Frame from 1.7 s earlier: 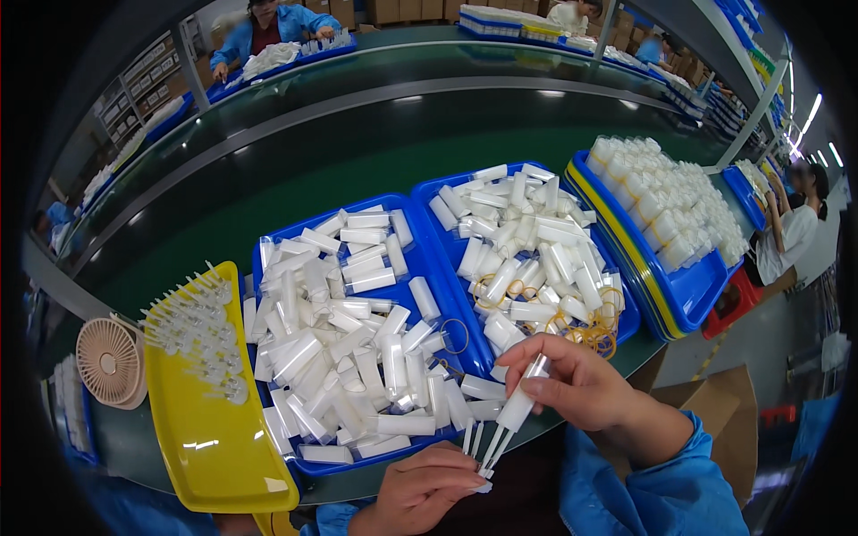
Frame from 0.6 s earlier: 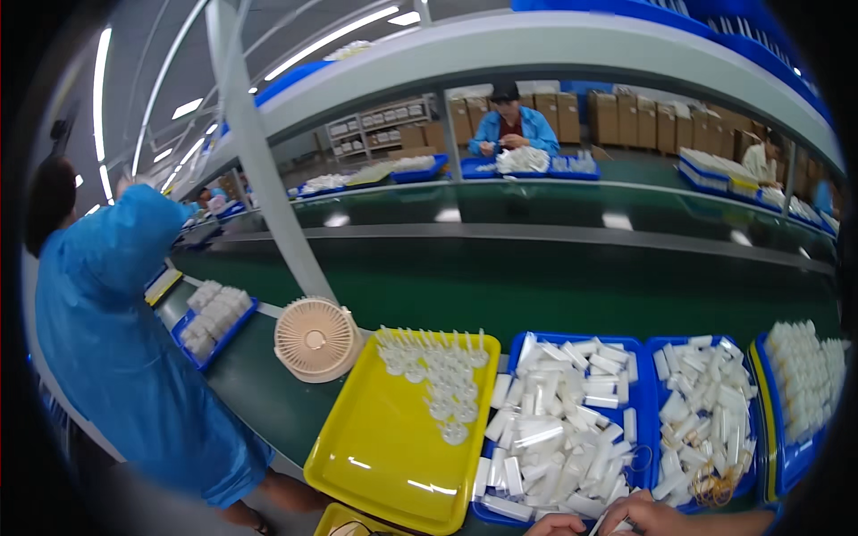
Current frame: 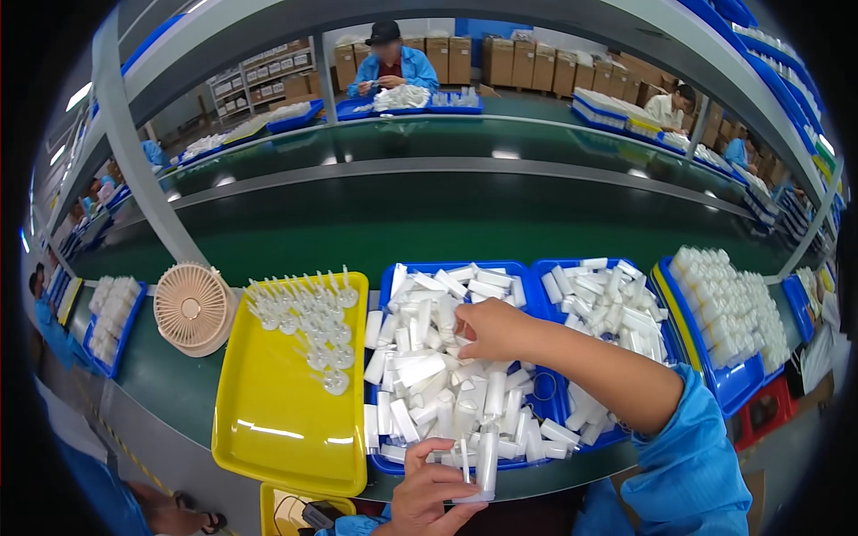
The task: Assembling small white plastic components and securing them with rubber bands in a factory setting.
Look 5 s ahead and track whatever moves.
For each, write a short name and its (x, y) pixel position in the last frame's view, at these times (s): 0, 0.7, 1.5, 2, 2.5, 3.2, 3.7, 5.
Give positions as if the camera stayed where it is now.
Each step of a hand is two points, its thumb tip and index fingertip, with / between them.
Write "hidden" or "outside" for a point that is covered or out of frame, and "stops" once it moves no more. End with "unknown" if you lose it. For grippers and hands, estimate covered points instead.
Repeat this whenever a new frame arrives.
white four-prong plastic base: (471, 490) (518, 491) (523, 502) (488, 496) (494, 496) (532, 494) (531, 505) (484, 489)
white translucent plastic tube: (487, 462) (542, 469) (550, 490) (515, 464) (507, 461) (554, 466) hidden hidden
white translucent plastic tube: (463, 335) (538, 411) (568, 451) (498, 461) (500, 457) (534, 464) hidden hidden
white translucent plastic tube: hidden hidden hidden hidden (486, 326) (558, 419) (561, 454) (496, 450)
left hand: (485, 501)/(475, 490) (517, 503)/(520, 498) (514, 510)/(523, 516) (499, 494)/(481, 486) (498, 498)/(491, 491) (520, 492)/(541, 481) (525, 515)/(538, 509) (492, 490)/(476, 480)
right hand: (464, 358)/(462, 328) (535, 415)/(510, 360) (571, 440)/(549, 402) (504, 429)/(477, 375) (494, 343)/(481, 320) (555, 414)/(536, 398) (561, 453)/(556, 443) (498, 302)/(490, 286)

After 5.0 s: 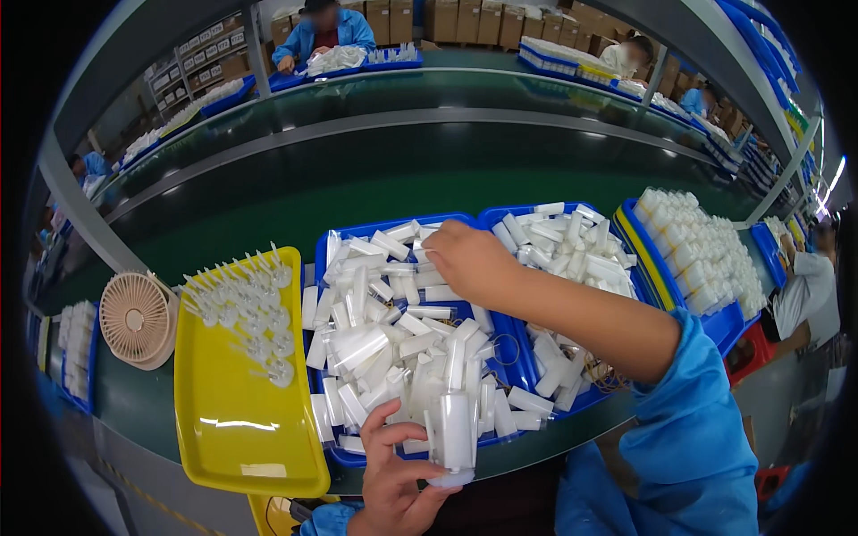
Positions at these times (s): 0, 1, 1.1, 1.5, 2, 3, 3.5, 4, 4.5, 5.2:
white four-prong plastic base: (450, 477) (505, 484) (512, 485) (515, 509) (521, 498) (473, 469) (508, 476) (495, 501) (630, 417) (721, 316)
white translucent plastic tube: (456, 431) (520, 450) (525, 455) hidden hidden hidden hidden hidden hidden hidden
white translucent plastic tube: (428, 245) (509, 420) (506, 443) hidden hidden hidden hidden hidden hidden hidden
yellow rubber band: hidden hidden hidden hidden hidden (529, 416) (484, 465) (513, 476) hidden hidden
left hand: (460, 477)/(439, 468) (498, 490)/(493, 486) (502, 492)/(489, 485) outside/(490, 433) (530, 510)/(538, 464) (518, 482)/(500, 461) (507, 477)/(459, 394) (507, 491)/(489, 441) (516, 492)/(527, 455) (296, 457)/(275, 452)
right hand: (440, 261)/(429, 245) (506, 414)/(472, 381) (504, 435)/(471, 406) (537, 534)/(504, 504) (529, 510)/(501, 515) (549, 399)/(555, 392) (547, 528)/(512, 524) (550, 501)/(512, 456) (524, 509)/(534, 483) (712, 315)/(738, 291)

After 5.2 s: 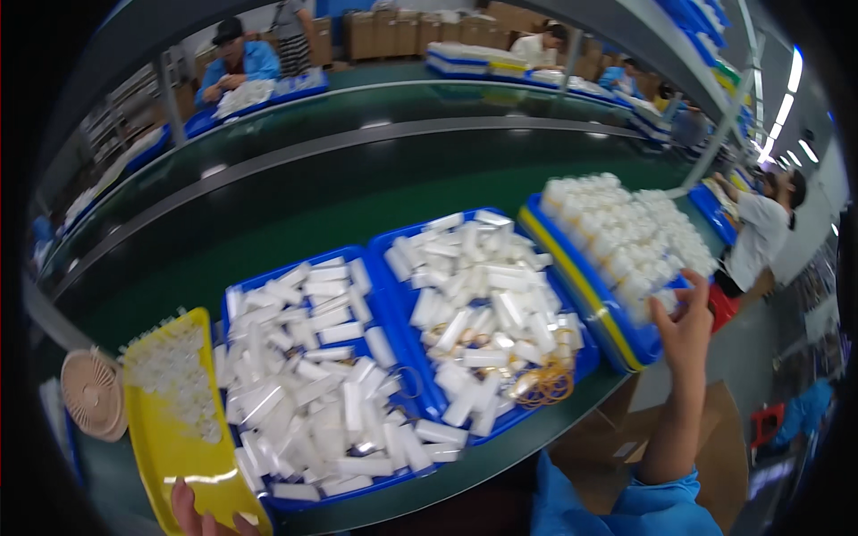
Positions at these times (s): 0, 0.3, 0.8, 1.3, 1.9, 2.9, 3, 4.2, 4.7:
white four-prong plastic base: (666, 304) (662, 300) (646, 315) stops
white four-prong plastic base: hidden hidden (140, 377) (154, 450) (412, 511) (426, 535) (425, 534) (399, 521) (415, 518)
white translucent plastic tube: hidden hidden hidden (327, 286) (437, 417) (454, 493) (451, 492) (409, 483) (430, 490)
white translucent plastic tube: hidden hidden hidden hidden hidden hidden hidden (374, 415) (414, 450)
left hand: (233, 508)/(207, 506) (176, 480)/(163, 462) (150, 393)/(147, 376) (164, 460)/(144, 447) (416, 523)/(414, 521) outside outside (401, 522)/(394, 519) (412, 525)/(417, 525)
right hand: (657, 302)/(685, 272) (661, 303)/(683, 271) (423, 294)/(416, 268) (331, 297)/(323, 281) (435, 405)/(407, 364) (455, 493)/(446, 482) (452, 493)/(442, 482) (360, 418)/(332, 356) (410, 448)/(408, 432)

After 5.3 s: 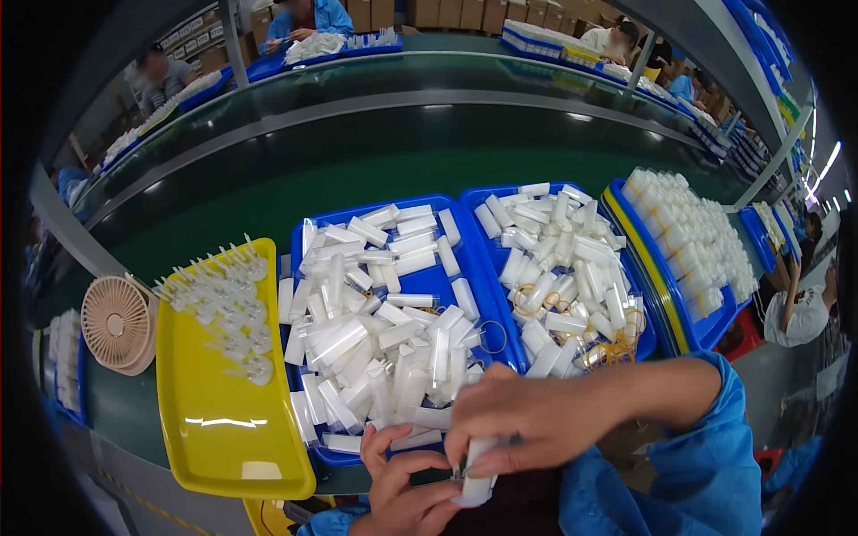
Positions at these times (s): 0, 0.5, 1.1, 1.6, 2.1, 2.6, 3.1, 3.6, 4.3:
white four-prong plastic base: (468, 498) (439, 477) (476, 472) (483, 474) (496, 499) (463, 516) (442, 501) (414, 476) (489, 482)
white translucent plastic tube: (475, 440) (448, 433) (495, 436) (504, 437) hidden hidden hidden hidden hidden
white translucent plastic tube: (479, 468) (438, 432) (472, 431) (478, 433) (496, 457) hidden hidden hidden hidden
white translucent plastic tube: hidden (403, 293) (487, 337) (502, 380) (534, 437) (488, 464) (459, 465) (421, 426) (512, 440)
white translucent plastic tube: hidden hidden hidden hidden hidden hidden hidden (383, 331) (493, 373)
left hand: (464, 490)/(448, 484) (448, 478)/(432, 473) (471, 469)/(465, 470) (482, 474)/(484, 476) (483, 502)/(497, 510) (468, 513)/(450, 500) (446, 495)/(423, 484) (426, 474)/(404, 470) (492, 487)/(487, 483)
right hand: (481, 466)/(457, 451) (415, 298)/(400, 283) (478, 330)/(472, 322) (494, 383)/(472, 359) (538, 452)/(519, 434) (485, 478)/(471, 452) (455, 478)/(437, 454) (386, 342)/(387, 316) (478, 373)/(458, 334)

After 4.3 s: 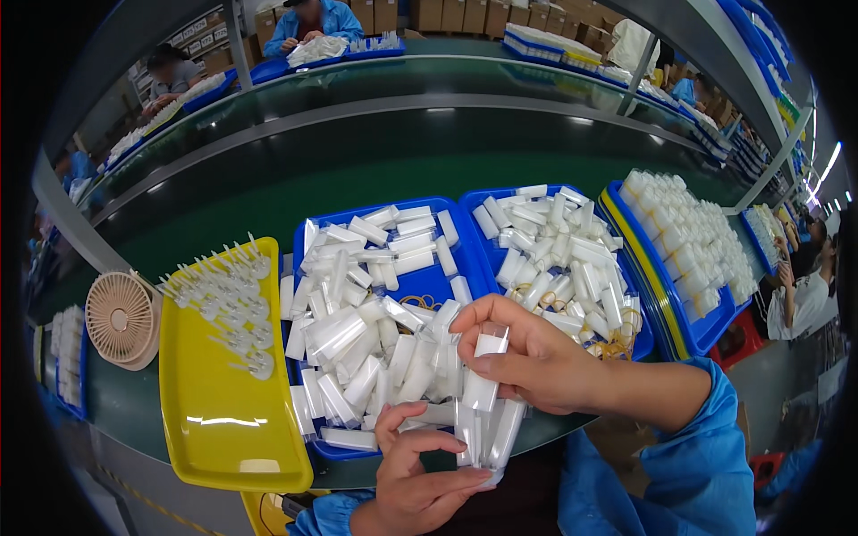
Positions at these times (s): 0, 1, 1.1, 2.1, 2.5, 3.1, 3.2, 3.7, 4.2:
white four-prong plastic base: (483, 477) (501, 497) (502, 498) (456, 484) (452, 468) (434, 504) (422, 505) (428, 465) (503, 479)
white translucent plastic tube: (485, 368) (513, 463) (514, 464) hidden hidden hidden hidden hidden hidden
yellow rubber band: hidden hidden hidden (491, 340) (485, 344) (505, 468) (515, 454) (478, 510) hidden
left hand: (486, 483)/(480, 478) (502, 499)/(485, 486) (504, 502)/(474, 484) (502, 504)/(486, 482) (491, 472)/(476, 458) outside/(479, 498) outside/(463, 502) (475, 482)/(379, 375) (496, 475)/(482, 449)
right hand: (471, 368)/(452, 331) (506, 464)/(476, 427) (509, 470)/(477, 433) (492, 326)/(494, 319) (490, 332)/(485, 316) (518, 439)/(523, 441) (577, 391)/(557, 430) outside (506, 499)/(495, 473)

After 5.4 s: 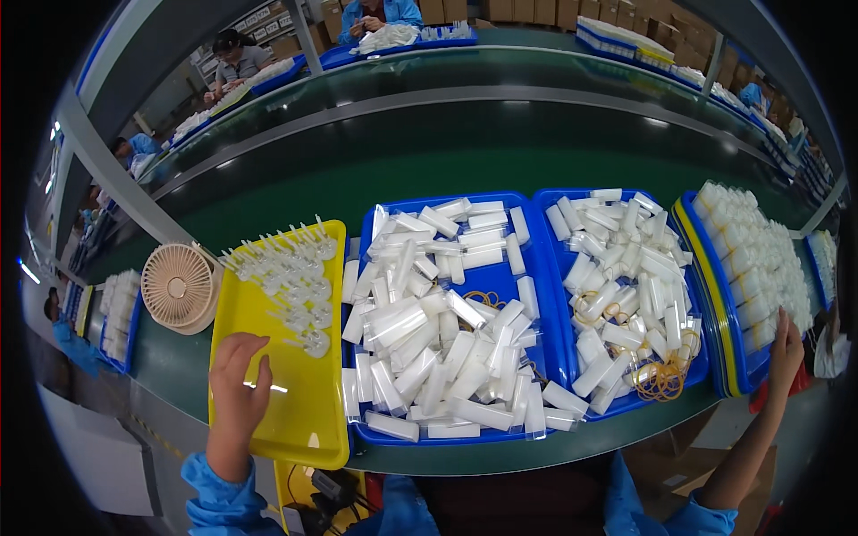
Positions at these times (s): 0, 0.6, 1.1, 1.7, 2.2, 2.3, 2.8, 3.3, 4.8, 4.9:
white four-prong plastic base: hidden (258, 275) (227, 298) (474, 482) (510, 477) (505, 477) (508, 469) (505, 482) (515, 474) (517, 475)
white translucent plastic tube: hidden hidden (474, 371) (569, 360) (583, 390) (584, 392) (587, 412) (572, 438) (543, 442) (545, 443)
white translucent plastic tube: hidden hidden hidden hidden hidden hidden hidden hidden (553, 359) (551, 377)
left hand: (260, 362)/(261, 343) (264, 291)/(262, 277) (231, 312)/(222, 310) (475, 492)/(466, 470) (505, 484)/(506, 474) (504, 483)/(505, 471) (502, 475)/(508, 459) (503, 488)/(505, 477) (512, 479)/(511, 471) (514, 481)/(515, 475)
right hand: (783, 320)/(782, 312) (593, 411)/(584, 386) (511, 386)/(484, 363) (569, 375)/(563, 316) (588, 382)/(575, 328) (591, 382)/(573, 331) (583, 413)/(588, 391) (577, 437)/(579, 419) (546, 358)/(535, 300) (547, 372)/(526, 319)

